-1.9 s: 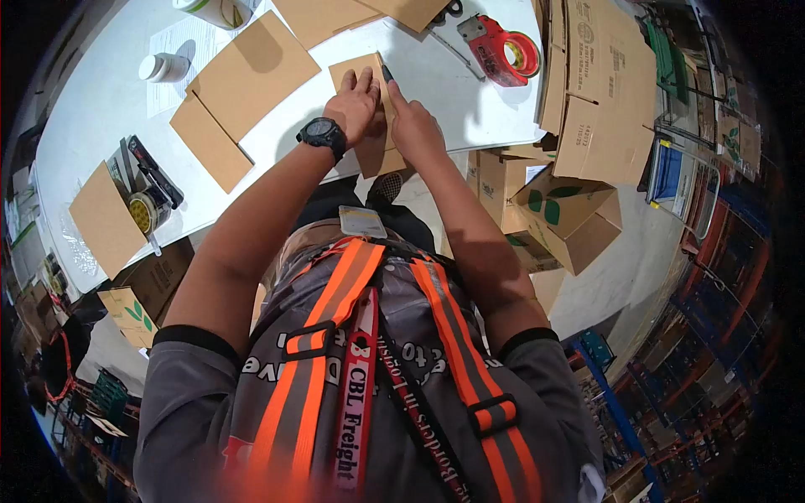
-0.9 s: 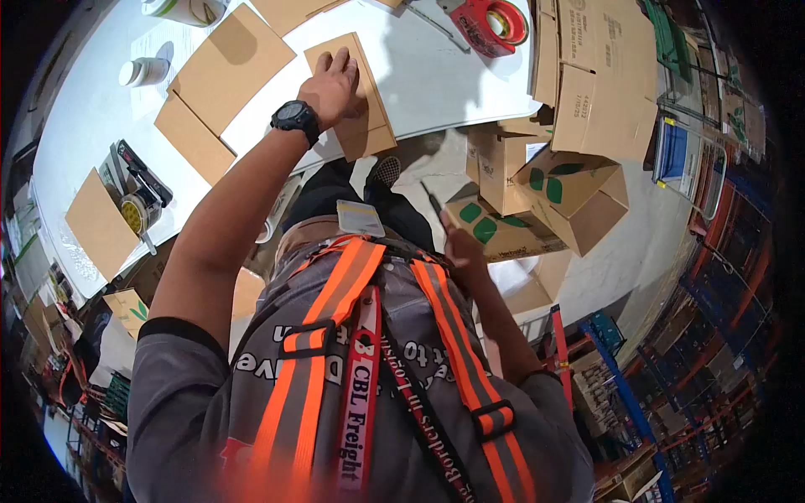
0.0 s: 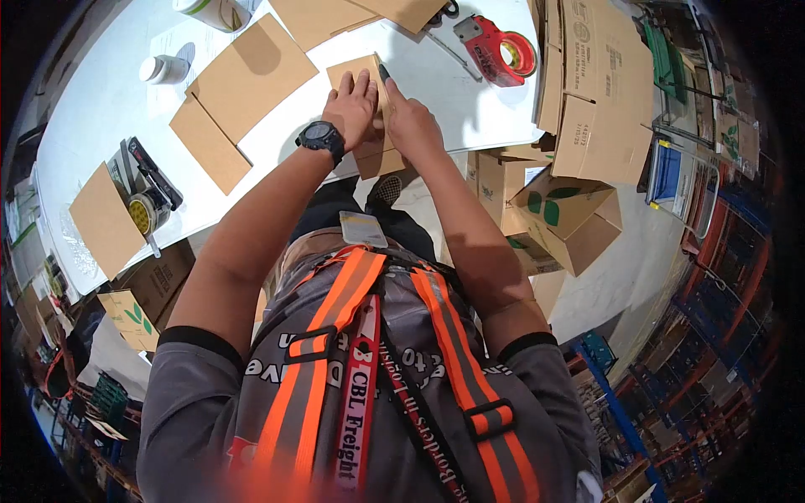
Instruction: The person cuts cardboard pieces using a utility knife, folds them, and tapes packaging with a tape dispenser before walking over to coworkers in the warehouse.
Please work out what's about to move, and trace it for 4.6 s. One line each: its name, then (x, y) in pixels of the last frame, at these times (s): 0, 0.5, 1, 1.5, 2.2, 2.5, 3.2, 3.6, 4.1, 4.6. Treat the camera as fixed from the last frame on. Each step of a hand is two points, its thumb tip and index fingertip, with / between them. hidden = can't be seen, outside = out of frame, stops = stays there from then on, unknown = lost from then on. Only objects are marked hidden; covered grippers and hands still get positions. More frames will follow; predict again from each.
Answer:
black and red utility knife: (389, 84) (392, 95) (411, 157) (420, 196) (458, 225) (453, 159) (422, 89) (422, 89) (412, 77) (344, 103)
small trimmed cardboard piece: (380, 132) (380, 132) (380, 132) (380, 132) (380, 132) (380, 132) (348, 105) (343, 116) (323, 138) (317, 142)
narrow cardboard panel: (358, 116) (358, 116) (358, 116) (358, 116) (358, 116) (357, 113) (263, 91) stops
left hand: (366, 114)/(371, 84) (365, 109)/(369, 82) (364, 119)/(369, 81) (368, 124)/(371, 81) (381, 129)/(375, 91) (389, 124)/(371, 81) (353, 128)/(335, 95) (333, 121)/(341, 119) (325, 95)/(325, 87) (310, 93)/(306, 101)
right hand: (395, 112)/(389, 82) (404, 127)/(393, 97) (422, 187)/(412, 153) (427, 222)/(420, 189) (463, 248)/(471, 222) (447, 185)/(462, 159) (375, 126)/(386, 113) (373, 111)/(371, 115) (408, 100)/(419, 86) (352, 133)/(353, 93)

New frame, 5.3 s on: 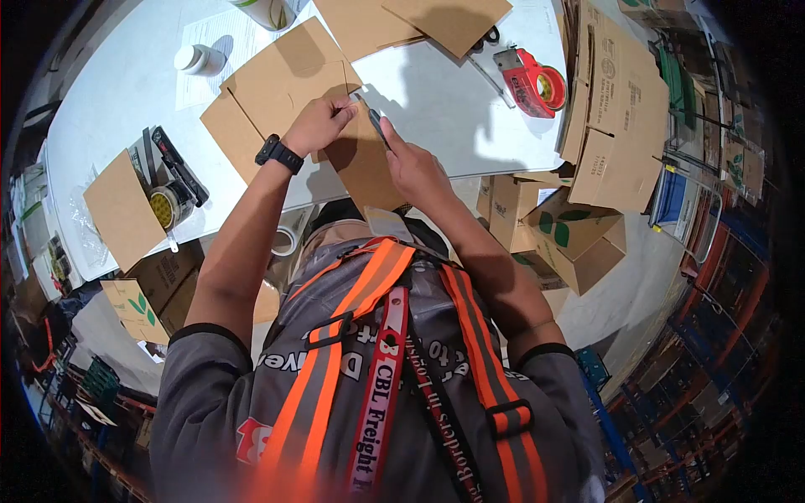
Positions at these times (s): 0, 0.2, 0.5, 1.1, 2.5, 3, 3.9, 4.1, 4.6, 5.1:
black and red utility knife: (381, 130) (382, 130) (381, 130) (388, 138) (434, 198) (443, 115) stops
small trimmed cardboard piece: (362, 160) (363, 160) (362, 160) (367, 159) (324, 156) (285, 133) stops
thin cardboard strip: hidden hidden hidden hidden (397, 125) (397, 125) (292, 118) (256, 256) (249, 377) (194, 397)
left hand: (354, 109)/(346, 116) (353, 108)/(346, 116) (354, 107)/(348, 113) (356, 111)/(345, 120) (282, 94)/(274, 106) (339, 137)/(342, 135) outside outside outside (258, 468)/(251, 466)
right hand: (389, 156)/(385, 120) (389, 154)/(385, 120) (390, 155)/(386, 121) (400, 160)/(390, 128) (442, 219)/(428, 190) (397, 148)/(411, 130) (319, 142)/(318, 108) (308, 156)/(304, 114) (266, 340)/(264, 333) (198, 373)/(200, 368)

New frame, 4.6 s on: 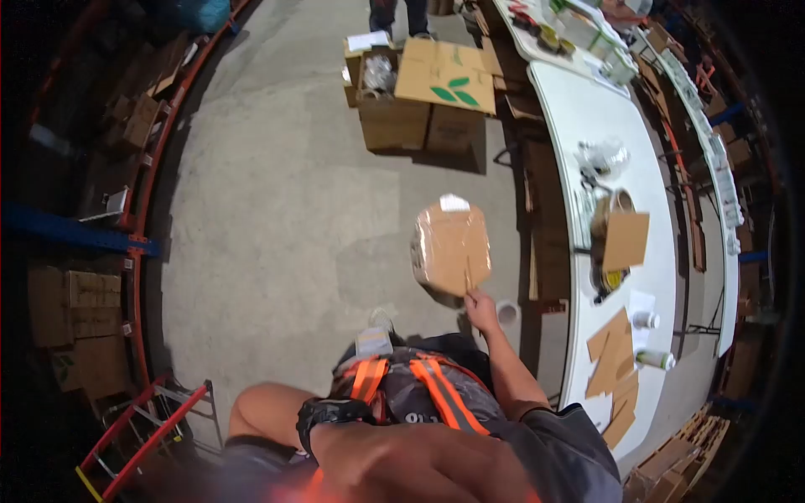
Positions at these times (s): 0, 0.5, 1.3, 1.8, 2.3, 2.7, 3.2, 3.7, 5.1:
small trimmed cardboard piece: (606, 366) (606, 366) (606, 366) (606, 366) (606, 366) (606, 366) (617, 359) (623, 352) (631, 420)
narrow cardboard panel: (604, 377) (604, 377) (604, 377) (604, 377) (604, 377) (604, 377) (604, 377) (604, 377) (590, 401)
large cardboard panel: (616, 356) (616, 356) (616, 356) (616, 356) (616, 356) (616, 356) (616, 356) (616, 356) (607, 372)
thin cardboard strip: (468, 277) (374, 102) hidden hidden hidden hidden hidden hidden hidden
left hand: outside (265, 164)/(268, 147) (264, 201)/(269, 199) (213, 32)/(243, 126) outside (681, 474)/(662, 498) (614, 358)/(623, 346) (597, 354)/(611, 334) (588, 362)/(601, 361)
right hand: (467, 296)/(467, 292) (382, 123)/(384, 129) (448, 206)/(453, 211) (385, 350)/(394, 351) (455, 431)/(461, 432) (529, 419)/(534, 418) (599, 373)/(615, 372) (607, 370)/(623, 368) (594, 403)/(601, 410)

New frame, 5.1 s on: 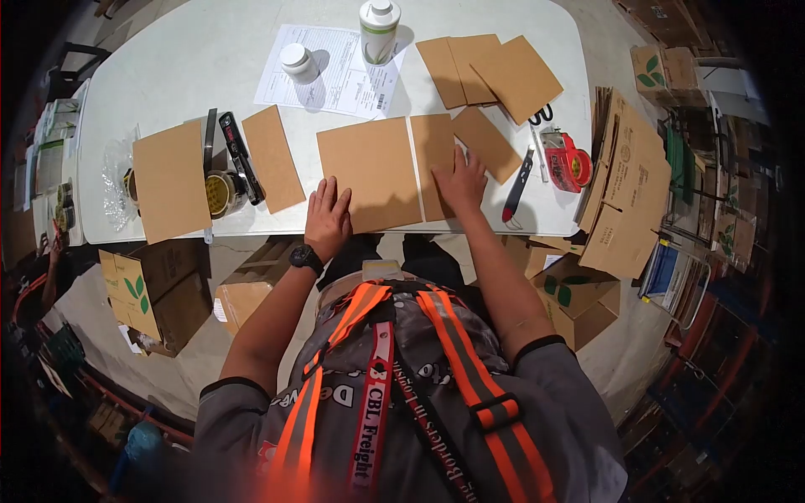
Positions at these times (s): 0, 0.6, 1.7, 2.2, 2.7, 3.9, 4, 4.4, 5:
narrow cardboard panel: (273, 158) (273, 158) (273, 158) (295, 169) (312, 178) stops
left hand: (345, 214)/(347, 188) (411, 196)/(408, 165) (396, 184)/(400, 162) (316, 199)/(304, 174) (332, 210)/(325, 185) (341, 210)/(334, 181) (341, 209)/(334, 180) (341, 191)/(330, 164) (377, 234)/(378, 227)
right hand: (436, 171)/(460, 148) (438, 153)/(461, 132) (401, 185)/(406, 160) (418, 189)/(422, 166) (416, 189)/(420, 166) (416, 188)/(421, 164) (417, 188)/(420, 164) (451, 173)/(471, 150) (569, 169)/(574, 168)

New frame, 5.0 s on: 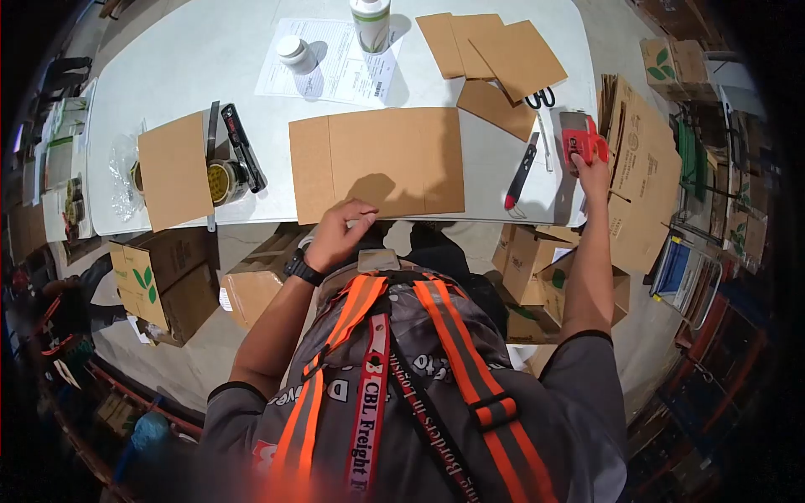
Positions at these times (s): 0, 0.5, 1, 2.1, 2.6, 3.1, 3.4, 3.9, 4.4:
red tape dispenser: (582, 141) (469, 225) (457, 227) (498, 154) (496, 156) stops
left hand: (370, 218)/(372, 212) (380, 172)/(418, 191) (396, 205)/(393, 210) (295, 154)/(289, 159) unknown
right hand: (574, 156)/(579, 155) (492, 237)/(490, 225) (486, 235)/(488, 223) (498, 147)/(488, 134) (493, 150)/(482, 138) stops

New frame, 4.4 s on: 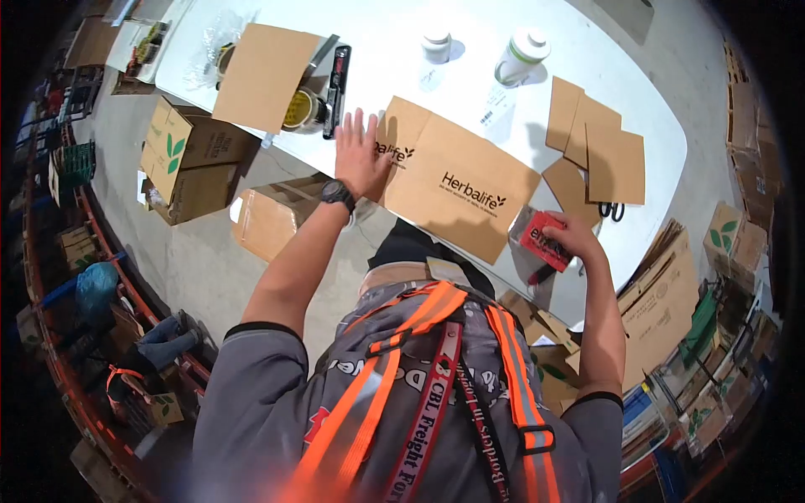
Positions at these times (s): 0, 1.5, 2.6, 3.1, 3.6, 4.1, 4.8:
red tape dispenser: (543, 239) (452, 179) (500, 217) (514, 244) (535, 253) (536, 266) (532, 262)
narrow cardboard panel: (506, 214) hidden (433, 258) (454, 268) (474, 266) (485, 261) (492, 261)
large cardboard panel: (447, 180) (389, 243) (404, 210) (417, 220) (431, 218) (440, 223) (453, 221)
narrow cardboard panel: (392, 147) (391, 247) (362, 168) (370, 172) (375, 170) (387, 172) (401, 169)
wide cardboard sheet: (265, 77) (206, 250) (284, 362) (299, 370) (310, 362) (316, 345) (323, 336)
left hand: (388, 154)/(373, 117) (221, 316)/(209, 302) (295, 400)/(284, 392) (309, 408)/(298, 400) (317, 400)/(308, 391) (313, 388)/(307, 377) (322, 378)/(313, 367)
right hand: (545, 231)/(542, 215) (502, 107)/(461, 85) (523, 174)/(503, 167) (529, 205)/(514, 201) (547, 222)/(536, 218) (546, 238)/(537, 234) (536, 235)/(528, 234)

